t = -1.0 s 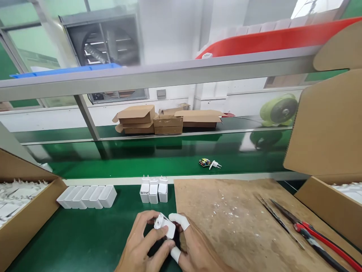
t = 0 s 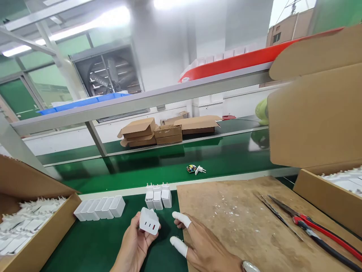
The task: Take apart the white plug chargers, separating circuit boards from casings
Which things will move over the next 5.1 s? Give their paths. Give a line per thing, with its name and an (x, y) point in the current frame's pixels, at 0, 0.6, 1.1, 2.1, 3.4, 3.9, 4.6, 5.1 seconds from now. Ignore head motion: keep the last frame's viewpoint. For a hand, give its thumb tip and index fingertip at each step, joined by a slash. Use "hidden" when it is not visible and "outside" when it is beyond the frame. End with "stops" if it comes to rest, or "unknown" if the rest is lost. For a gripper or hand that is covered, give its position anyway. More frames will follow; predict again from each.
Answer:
white plug charger: (149, 221) (137, 204) (145, 201) (141, 199) stops
circuit board with white plug cap: (193, 169) (193, 169) (193, 169) (175, 164) (171, 222) (146, 209) (136, 219) (137, 218)
white charger casing: (117, 206) (117, 206) (117, 206) (121, 197) (160, 235) (163, 230) (155, 227) (157, 229)
left hand: (143, 211)/(150, 213) (140, 205)/(135, 199) (142, 209)/(139, 197) (124, 202)/(122, 209) (158, 255)/(159, 213) (160, 245)/(159, 208) (155, 237)/(152, 205) (154, 238)/(154, 206)
right hand: (177, 238)/(172, 216) (183, 238)/(171, 223) (190, 232)/(177, 219) (180, 167)/(181, 164) (208, 239)/(186, 219) (190, 233)/(180, 210) (184, 238)/(169, 218) (185, 237)/(170, 217)

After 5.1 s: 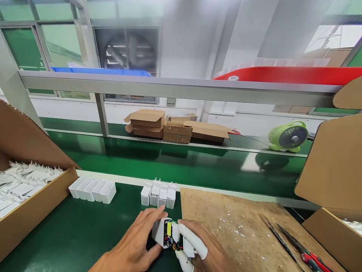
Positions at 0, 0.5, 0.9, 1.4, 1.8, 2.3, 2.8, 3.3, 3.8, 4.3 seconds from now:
circuit board with white plug cap: (173, 234) (172, 232) (172, 232) (173, 233) (175, 237) (173, 235) (167, 229) (166, 229) (169, 229) (173, 220)
white charger casing: (160, 232) (159, 231) (159, 231) (160, 232) (162, 235) (164, 241) (159, 237) (170, 240) (170, 236) (167, 231)
left hand: (154, 239)/(163, 207) (154, 241)/(163, 207) (156, 240)/(163, 206) (157, 240)/(163, 207) (158, 244)/(165, 211) (165, 247)/(169, 210) (163, 240)/(165, 206) (165, 236)/(161, 230) (166, 235)/(175, 234) (147, 211)/(147, 192)
right hand: (189, 248)/(178, 224) (189, 249)/(177, 222) (187, 248)/(177, 222) (189, 250)/(176, 225) (184, 250)/(175, 225) (185, 241)/(179, 224) (176, 245)/(162, 231) (178, 257)/(165, 247) (185, 261)/(168, 245) (178, 242)/(165, 231)

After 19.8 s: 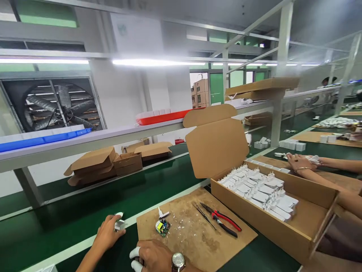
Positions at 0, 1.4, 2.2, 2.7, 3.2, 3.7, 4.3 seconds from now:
white charger casing: (48, 271) (48, 271) (48, 271) (48, 271) (98, 255) (119, 257) (119, 262)
circuit board with white plug cap: (162, 226) (162, 226) (164, 216) (156, 212) stops
circuit board with white plug cap: hidden (150, 217) (150, 217) (149, 215) (136, 248) stops
left hand: (124, 227)/(122, 215) (135, 236)/(143, 232) (141, 244)/(147, 223) (98, 252)/(104, 231) (91, 265)/(91, 266) (117, 268)/(118, 239) outside/(112, 238)

